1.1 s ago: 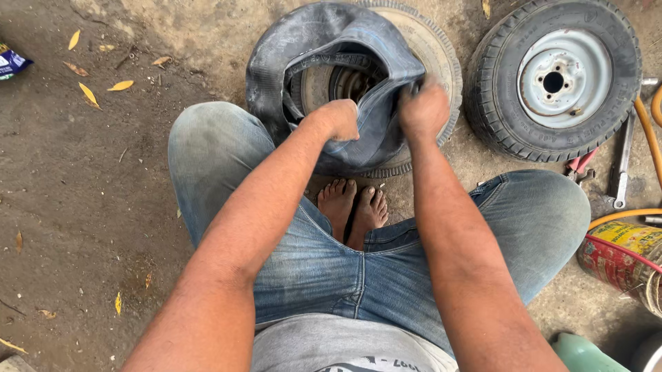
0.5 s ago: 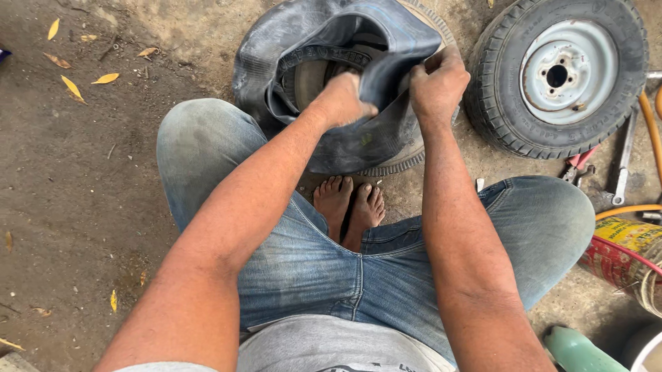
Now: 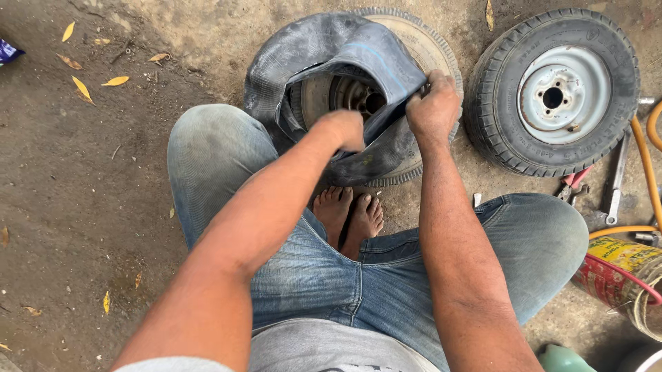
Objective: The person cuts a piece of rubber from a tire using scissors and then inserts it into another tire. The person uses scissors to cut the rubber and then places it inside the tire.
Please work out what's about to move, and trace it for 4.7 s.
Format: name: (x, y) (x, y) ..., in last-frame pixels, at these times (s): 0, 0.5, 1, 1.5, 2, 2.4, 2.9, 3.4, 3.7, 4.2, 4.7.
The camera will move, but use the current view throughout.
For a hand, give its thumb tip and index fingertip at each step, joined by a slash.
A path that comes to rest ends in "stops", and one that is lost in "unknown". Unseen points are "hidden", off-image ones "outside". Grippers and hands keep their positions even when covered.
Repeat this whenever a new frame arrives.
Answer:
black rubber inner tube: (335, 98) (334, 99) (338, 99) (339, 100) (333, 94) (334, 92) (334, 94) (341, 92) (345, 98) (344, 92) (352, 95)
left hand: (360, 145)/(351, 141) (289, 79)/(306, 21) (269, 83)/(282, 37) (293, 58)/(288, 31) (340, 20)/(336, 17) (373, 78)/(364, 72) (386, 97)/(371, 97) (425, 84)/(425, 76) (353, 101)/(355, 95) (362, 109)/(365, 102) (392, 114)/(395, 113)
right hand: (420, 91)/(419, 79) (360, 71)/(387, 13) (373, 106)/(357, 84) (371, 112)/(360, 83) (355, 94)/(349, 54) (367, 61)/(382, 22) (398, 66)/(414, 62) (434, 55)/(444, 63) (443, 86)/(455, 83) (374, 141)/(380, 122) (377, 153)/(376, 138)

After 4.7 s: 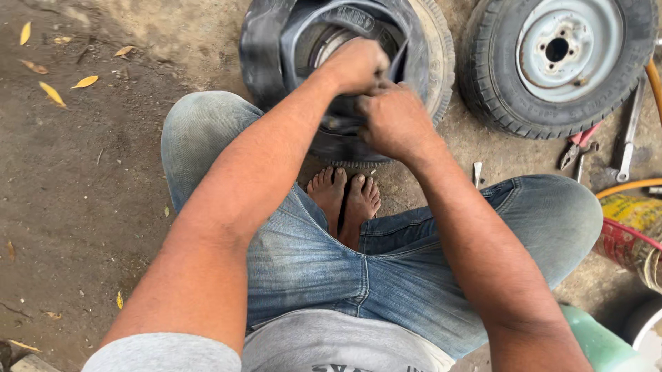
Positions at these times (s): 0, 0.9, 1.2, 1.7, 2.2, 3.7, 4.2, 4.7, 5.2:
black rubber inner tube: (334, 68) (391, 70) (391, 72) (388, 73) (391, 69) (390, 70) (384, 76) (373, 85) (361, 84)
left hand: (380, 84)/(383, 83) (375, 96)/(374, 96) (370, 116)/(358, 113) (374, 104)/(390, 56) (382, 100)/(393, 97) (376, 66)/(355, 58) (347, 81)/(345, 72) (323, 52)/(324, 45) (345, 62)/(343, 65)
right hand: (367, 130)/(365, 113) (384, 98)/(384, 73) (387, 92)/(388, 79) (393, 96)/(396, 91) (411, 132)/(414, 106) (373, 120)/(384, 117) (357, 141)/(361, 123) (366, 80)/(366, 63) (369, 75)/(368, 44)

